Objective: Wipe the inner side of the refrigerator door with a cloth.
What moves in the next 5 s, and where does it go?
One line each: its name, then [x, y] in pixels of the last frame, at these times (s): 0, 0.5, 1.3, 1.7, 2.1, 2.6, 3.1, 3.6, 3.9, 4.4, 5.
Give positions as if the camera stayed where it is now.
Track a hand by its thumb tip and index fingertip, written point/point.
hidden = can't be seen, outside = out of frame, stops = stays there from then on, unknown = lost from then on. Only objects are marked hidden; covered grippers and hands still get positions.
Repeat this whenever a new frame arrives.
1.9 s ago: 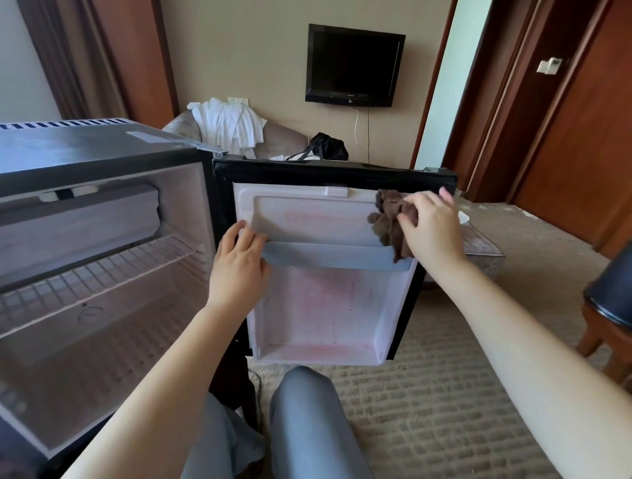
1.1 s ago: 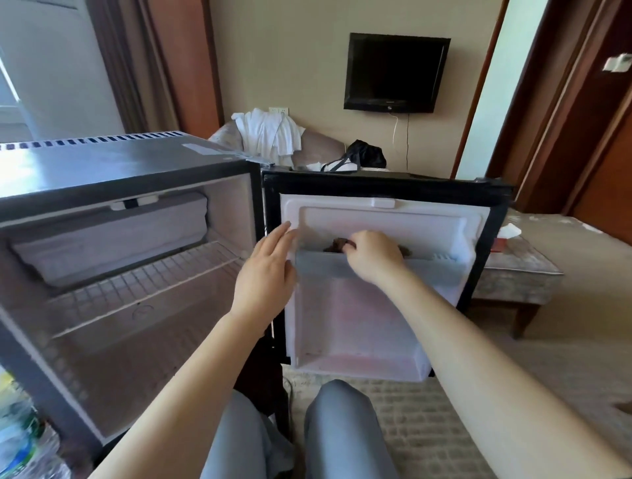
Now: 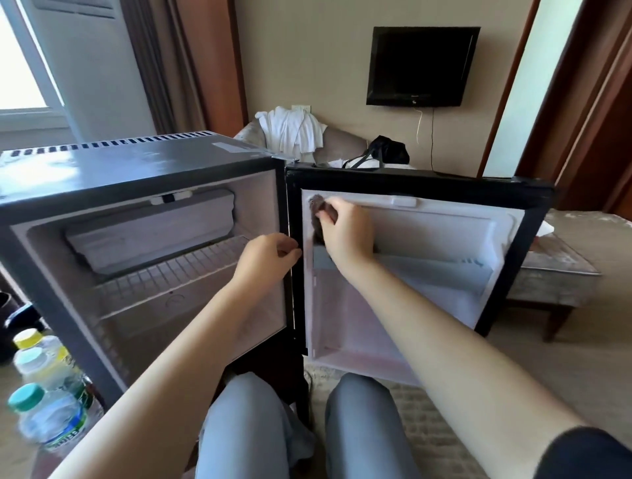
brown cloth: [319, 215] [346, 270] [467, 288] [472, 257] [461, 330] [515, 261] [480, 348] [507, 295] [460, 388] [494, 322] [473, 360]
mini refrigerator door: [403, 278] [401, 279] [393, 278] [390, 273] [390, 273] [387, 277] [390, 284] [388, 288] [388, 292] [387, 303] [392, 290]
left hand: [295, 249]/[296, 243] [303, 287]/[317, 277] [400, 286]/[408, 266] [404, 278]/[413, 255] [402, 277]/[411, 256] [394, 283]/[406, 262] [414, 277]/[409, 265] [458, 286]/[454, 280] [460, 299]/[455, 280] [454, 315]/[440, 297] [463, 287]/[462, 265]
right hand: [323, 213]/[323, 206] [328, 297]/[321, 284] [487, 267]/[486, 252] [483, 259]/[486, 240] [476, 333]/[473, 311] [532, 256]/[536, 242] [482, 351]/[489, 343] [508, 302]/[514, 299] [467, 391]/[473, 388] [499, 338]/[501, 329] [463, 363]/[459, 358]

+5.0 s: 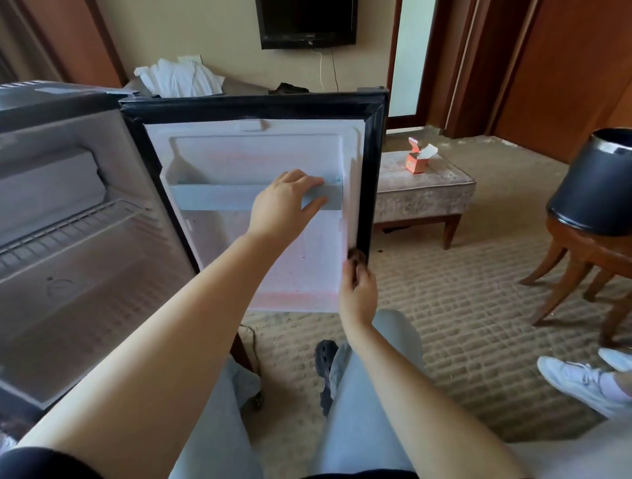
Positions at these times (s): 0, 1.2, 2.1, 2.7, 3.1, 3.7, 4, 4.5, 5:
brown cloth: [355, 261] [347, 284] [267, 302] [309, 267] [253, 293] [316, 264] [267, 290] [278, 267] [236, 287]
mini refrigerator door: [262, 209] [271, 189] [284, 184] [278, 182] [272, 176] [269, 176] [263, 175] [254, 177] [239, 177]
left hand: [321, 192]/[320, 174] [279, 177]/[278, 154] [236, 291]/[227, 282] [239, 275]/[229, 283] [245, 273]/[235, 280] [244, 273]/[236, 281] [243, 276]/[239, 278] [236, 279]/[235, 275] [211, 288]/[210, 283]
right hand: [346, 265]/[347, 263] [344, 285]/[348, 284] [273, 300]/[272, 293] [309, 273]/[312, 267] [253, 292]/[249, 280] [321, 256]/[322, 252] [268, 277]/[270, 271] [283, 262]/[282, 257] [237, 284]/[235, 278]

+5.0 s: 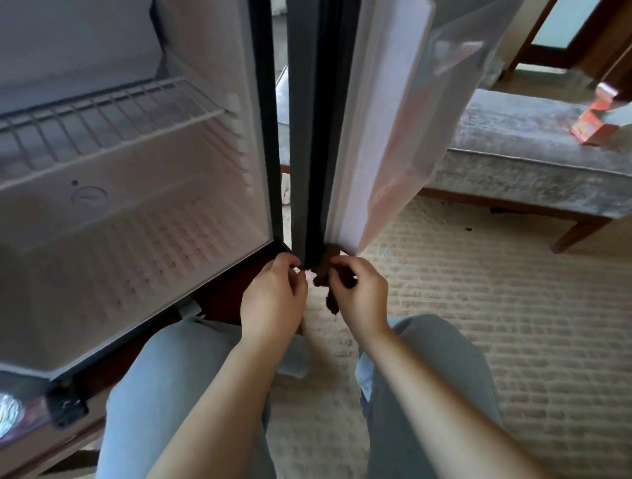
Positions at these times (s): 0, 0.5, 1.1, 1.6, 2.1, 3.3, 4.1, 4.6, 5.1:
brown cloth: [332, 274] [347, 204] [384, 46] outside hidden outside [325, 19] outside outside
mini refrigerator door: [400, 89] [374, 87] [339, 60] [336, 0] [317, 40] [309, 15] [330, 18] [409, 29] [629, 11]
left hand: [300, 270]/[297, 259] [284, 265]/[285, 257] [291, 234]/[298, 226] [273, 80]/[282, 66] [246, 86]/[257, 70] outside outside outside unknown
right hand: [334, 269]/[332, 258] [350, 193]/[350, 184] [387, 24]/outside outside outside outside outside outside outside

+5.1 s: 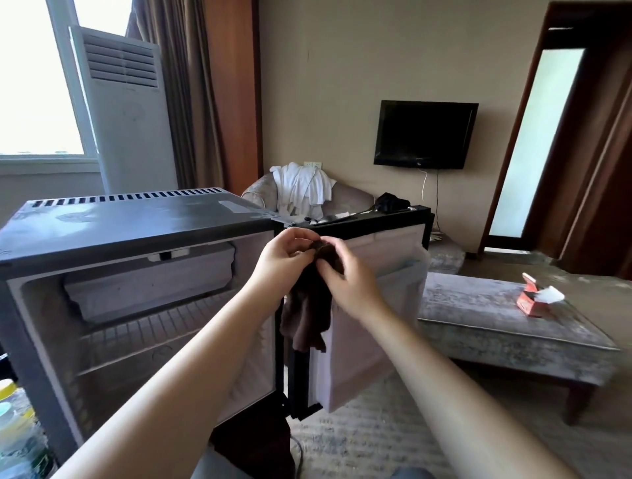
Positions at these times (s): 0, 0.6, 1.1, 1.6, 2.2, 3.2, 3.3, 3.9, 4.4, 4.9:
brown cloth: [309, 296] [437, 244] [450, 242] [394, 245] [432, 281] [386, 338] [380, 330] [342, 366] [420, 371] [351, 403]
mini refrigerator door: [363, 306] [380, 320] [383, 318] [384, 317] [381, 326] [386, 345] [386, 346] [390, 347] [387, 343] [387, 343]
left hand: [312, 254]/[318, 241] [301, 249]/[300, 223] [294, 253]/[297, 222] [306, 253]/[297, 229] [325, 326]/[324, 318] [288, 342]/[308, 315] [286, 340]/[310, 313] [302, 323]/[323, 300] [313, 332]/[318, 308] [313, 330]/[316, 316]
right hand: [319, 262]/[315, 242] [392, 235]/[378, 230] [414, 229]/[396, 227] [355, 243]/[341, 236] [472, 256]/[457, 244] [397, 316]/[397, 302] [380, 347]/[376, 334] [350, 332]/[348, 324] [442, 338]/[444, 332] [393, 352]/[384, 348]

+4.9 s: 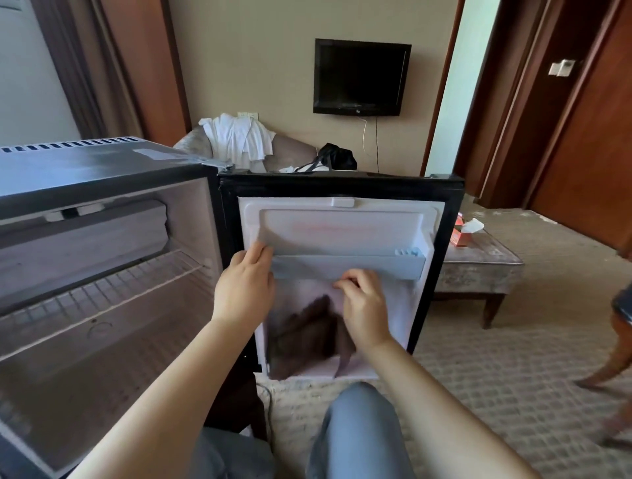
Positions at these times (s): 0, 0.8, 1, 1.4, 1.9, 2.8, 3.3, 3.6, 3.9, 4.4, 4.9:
brown cloth: [308, 338] [297, 370] [306, 347] [312, 264] [393, 265] [342, 241] [329, 239] [274, 234] [287, 240] [391, 223] [390, 263]
left hand: [264, 276]/[266, 262] [260, 339]/[270, 317] [250, 307]/[256, 283] [272, 266]/[283, 254] [283, 262]/[282, 265] [278, 279]/[285, 257] [256, 267]/[262, 251] [248, 280]/[260, 257] [246, 283]/[260, 256] [265, 283]/[271, 258] [279, 304]/[283, 254]
right hand: [344, 285]/[335, 284] [323, 369]/[314, 346] [323, 348]/[312, 320] [328, 267]/[326, 249] [399, 265]/[395, 252] [349, 234]/[348, 220] [334, 235]/[337, 211] [293, 247]/[283, 230] [304, 246]/[292, 232] [408, 230]/[401, 212] [403, 270]/[386, 272]

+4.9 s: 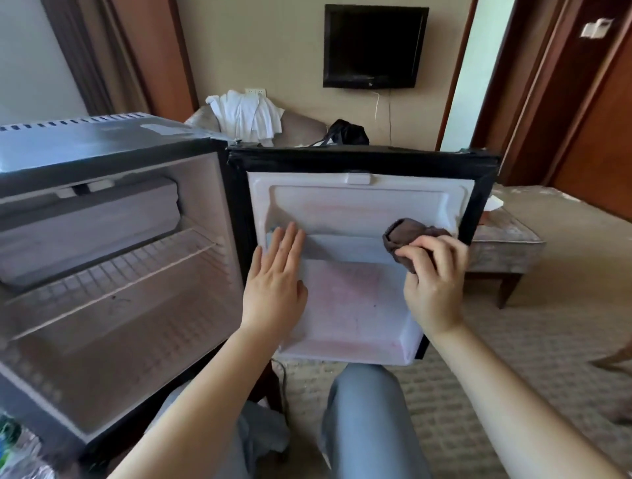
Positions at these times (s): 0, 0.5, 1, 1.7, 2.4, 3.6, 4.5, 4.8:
brown cloth: [409, 239] [355, 294] [296, 301] [295, 314] [351, 316] [304, 329] [365, 300] hidden
mini refrigerator door: [355, 257] [362, 254] [357, 239] [354, 240] [355, 232] [348, 224] stops
left hand: [293, 282]/[296, 231] [277, 310]/[262, 290] [277, 296]/[271, 307] [279, 299]/[270, 309] [290, 310]/[282, 319] [298, 313]/[288, 323] [293, 324]/[285, 339] [294, 324]/[287, 339]
right hand: [423, 247]/[404, 249] [359, 292]/[366, 283] [298, 302]/[294, 287] [296, 312]/[295, 298] [360, 318]/[354, 306] [310, 328]/[299, 319] [375, 309]/[373, 296] [377, 298]/[379, 288]

